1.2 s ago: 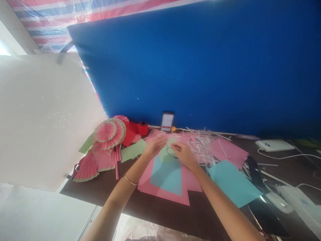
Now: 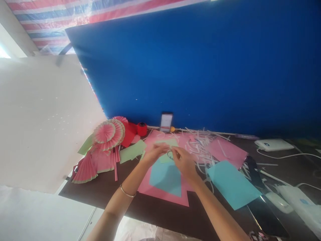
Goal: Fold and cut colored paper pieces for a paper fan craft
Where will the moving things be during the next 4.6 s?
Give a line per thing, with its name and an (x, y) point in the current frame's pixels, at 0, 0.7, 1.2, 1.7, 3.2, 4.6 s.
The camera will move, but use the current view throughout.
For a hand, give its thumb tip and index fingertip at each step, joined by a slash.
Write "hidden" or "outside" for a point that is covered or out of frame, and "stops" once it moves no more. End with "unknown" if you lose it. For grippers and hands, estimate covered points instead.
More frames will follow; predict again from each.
green paper strip: (165, 147) (164, 146) (165, 146) (164, 146) (162, 146) (169, 154)
left hand: (167, 144)/(169, 145) (165, 144)/(168, 146) (164, 144)/(167, 145) (163, 143)/(165, 143) (168, 147)/(168, 149) (169, 156)/(173, 155)
right hand: (173, 150)/(170, 148) (176, 156)/(167, 149) (175, 156)/(166, 149) (175, 156)/(167, 148) (175, 158)/(167, 151) (173, 155)/(170, 155)

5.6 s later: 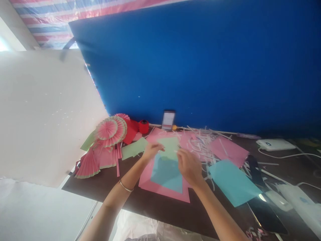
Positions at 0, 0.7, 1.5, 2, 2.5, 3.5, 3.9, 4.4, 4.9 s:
thin tape roll: hidden (175, 164) (167, 177) (134, 142) stops
green paper strip: (168, 151) (171, 155) (161, 156) (161, 156) (161, 156) (159, 149) (166, 161) (169, 160) (169, 159)
dark-handled scissors: hidden hidden (189, 159) (187, 155) (196, 158) stops
left hand: (164, 147)/(165, 149) (172, 156)/(174, 157) (167, 171)/(174, 166) (137, 150)/(136, 141) (153, 161)/(151, 160) (156, 151)/(158, 155) (165, 163)/(166, 159) (163, 160)/(163, 163) (164, 160)/(163, 163)
right hand: (179, 154)/(175, 153) (184, 155)/(180, 152) (171, 168)/(176, 185) (187, 163)/(185, 158) (190, 164)/(194, 157) (171, 166)/(164, 160) (172, 165)/(166, 159) (177, 163)/(172, 159) (177, 162)/(171, 158)

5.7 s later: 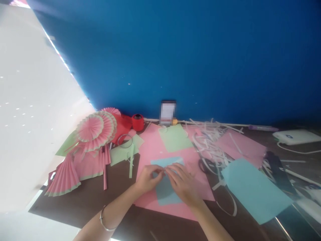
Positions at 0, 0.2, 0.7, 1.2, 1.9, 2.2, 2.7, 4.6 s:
green paper strip: (171, 165) (171, 164) (172, 165) (168, 163) (166, 169) (176, 182) (185, 181) (213, 187)
light blue paper sheet: (169, 182) (169, 182) (169, 182) (169, 182) (169, 182) (169, 182) (172, 183) (169, 190)
white tape backing strip: (171, 165) (171, 164) (172, 165) (191, 157) hidden hidden hidden hidden
left hand: (162, 172)/(166, 173) (162, 174)/(166, 174) (162, 173)/(166, 174) (158, 165)/(156, 169) (161, 169)/(159, 172) (160, 167)/(162, 169) (152, 161)/(153, 162) (165, 163)/(161, 162)
right hand: (170, 172)/(164, 170) (169, 172)/(164, 172) (170, 171)/(166, 172) (204, 157)/(202, 158) (180, 169)/(179, 159) (175, 169)/(173, 168) (185, 160)/(183, 167) (240, 167)/(240, 165)

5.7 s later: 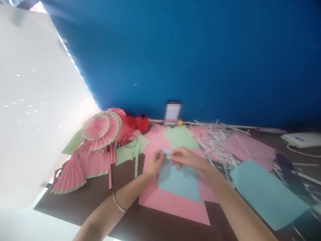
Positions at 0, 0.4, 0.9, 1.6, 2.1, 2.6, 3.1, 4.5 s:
green paper strip: (193, 168) (185, 164) (185, 163) (183, 162) (182, 162) (184, 165) (179, 154) (183, 160)
left hand: (166, 152)/(168, 155) (166, 150)/(170, 156) (167, 151)/(172, 156) (166, 151)/(172, 156) (165, 153)/(172, 155) (166, 152)/(172, 160) (166, 154)/(171, 161) (167, 152)/(170, 157)
right hand: (168, 156)/(171, 161) (165, 150)/(167, 154) (165, 150)/(168, 154) (165, 150)/(168, 155) (165, 149)/(167, 154) (166, 152)/(168, 158) (170, 155)/(171, 153) (170, 152)/(173, 158)

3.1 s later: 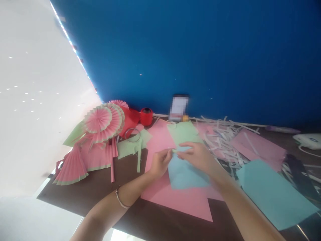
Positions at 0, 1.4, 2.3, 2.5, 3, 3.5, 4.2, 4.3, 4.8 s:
green paper strip: (186, 151) (190, 158) (180, 152) (179, 152) (179, 151) (178, 152) stops
light blue paper sheet: (187, 170) (183, 172) stops
left hand: (172, 150)/(176, 158) (173, 149)/(176, 153) (170, 147)/(174, 150) (170, 147)/(174, 151) (175, 150)/(174, 147) (176, 156)/(174, 148) (171, 155)/(172, 147) (172, 154)/(174, 148) (173, 150)/(177, 149)
right hand: (176, 152)/(177, 149) (176, 149)/(179, 155) (181, 150)/(181, 153) (182, 150)/(181, 155) (182, 149)/(181, 154) (177, 151)/(176, 151) (176, 152)/(176, 152) (177, 151)/(175, 151) (177, 149)/(178, 151)

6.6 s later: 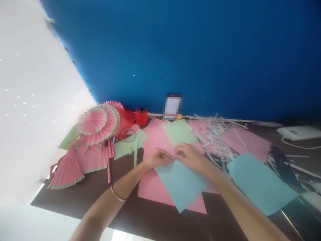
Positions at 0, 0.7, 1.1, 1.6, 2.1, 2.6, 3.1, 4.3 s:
right hand: (175, 154)/(173, 157) (181, 151)/(178, 148) (181, 151)/(183, 150) (182, 150)/(186, 154) (181, 149)/(186, 153) (178, 149)/(182, 153) (172, 152)/(174, 147) (175, 154)/(174, 146)

